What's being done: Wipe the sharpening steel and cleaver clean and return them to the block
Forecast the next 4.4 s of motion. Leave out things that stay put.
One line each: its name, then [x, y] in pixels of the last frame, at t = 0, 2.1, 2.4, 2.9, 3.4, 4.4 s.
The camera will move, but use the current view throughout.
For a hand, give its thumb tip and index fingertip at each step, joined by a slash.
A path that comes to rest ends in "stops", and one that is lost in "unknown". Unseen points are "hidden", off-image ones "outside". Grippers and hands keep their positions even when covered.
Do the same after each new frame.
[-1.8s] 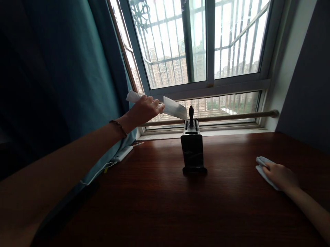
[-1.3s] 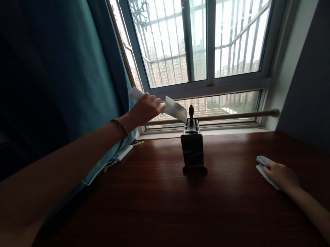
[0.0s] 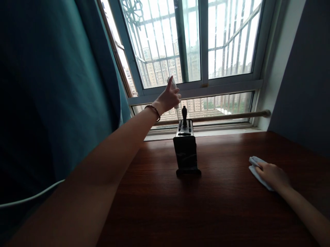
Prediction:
cleaver with white-wrapped handle: [177, 104] [180, 123] stops
white cloth with dark underside: [261, 173] [225, 174] [209, 196] [200, 197] [281, 210] [290, 228]
left hand: [176, 98]/[176, 102] [199, 200]/[201, 196] [196, 190]/[199, 192] [188, 190]/[191, 186] [193, 191]/[192, 189] [180, 179]/[176, 171]
right hand: [256, 166]/[254, 165] [230, 163]/[223, 169] [217, 176]/[207, 186] [211, 190]/[214, 191] outside/[316, 236] [271, 221]/[258, 193]

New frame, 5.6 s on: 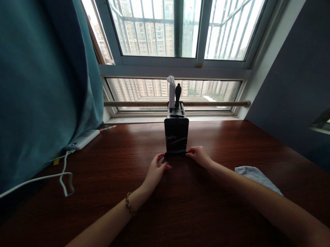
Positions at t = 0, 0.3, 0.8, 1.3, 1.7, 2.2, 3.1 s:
black and steel knife block: [176, 132] [176, 132] [177, 132] [182, 132] [193, 130] [234, 128] [252, 130]
black-handled sharpening steel: [178, 96] [178, 96] [178, 96] [181, 96] [194, 96] [245, 94] [271, 96]
left hand: [168, 161]/[165, 155] [169, 163]/[165, 155] [169, 163]/[166, 155] [175, 166]/[173, 158] [199, 169]/[196, 162] [239, 168]/[237, 162] [250, 183]/[251, 170]
right hand: [187, 154]/[187, 154] [187, 154]/[187, 154] [187, 153]/[187, 154] [194, 153]/[193, 154] [208, 148]/[207, 150] [247, 151]/[244, 150] [273, 161]/[269, 156]

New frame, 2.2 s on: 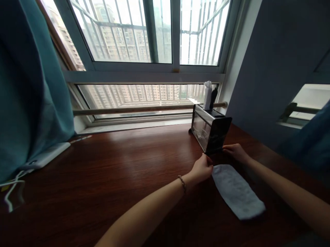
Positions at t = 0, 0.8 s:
black and steel knife block: [210, 129] [226, 130]
black-handled sharpening steel: [214, 97] [232, 99]
left hand: [213, 168]/[212, 162] [220, 183]/[222, 169]
right hand: [224, 150]/[221, 149] [244, 157]/[242, 153]

